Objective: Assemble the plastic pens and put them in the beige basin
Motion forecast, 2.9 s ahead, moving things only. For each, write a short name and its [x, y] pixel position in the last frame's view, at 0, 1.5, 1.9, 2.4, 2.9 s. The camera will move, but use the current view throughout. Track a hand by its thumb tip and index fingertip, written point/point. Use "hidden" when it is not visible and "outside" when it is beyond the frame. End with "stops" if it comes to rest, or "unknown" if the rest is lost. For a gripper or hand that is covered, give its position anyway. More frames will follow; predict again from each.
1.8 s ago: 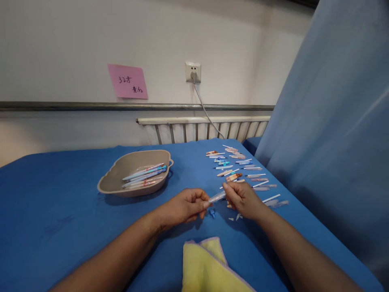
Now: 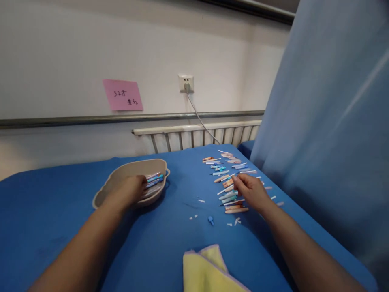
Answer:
peach pen barrel: [237, 211] [237, 211] [237, 209] [237, 205] [238, 202]
left hand: [148, 181]/[146, 187] [210, 218]/[213, 223] [211, 217]/[214, 220] [202, 204]/[202, 203] [204, 205]/[204, 203]
right hand: [233, 178]/[236, 190] [239, 213]/[238, 209] [239, 212]/[240, 212] [237, 209]/[242, 212] [237, 206]/[243, 207]

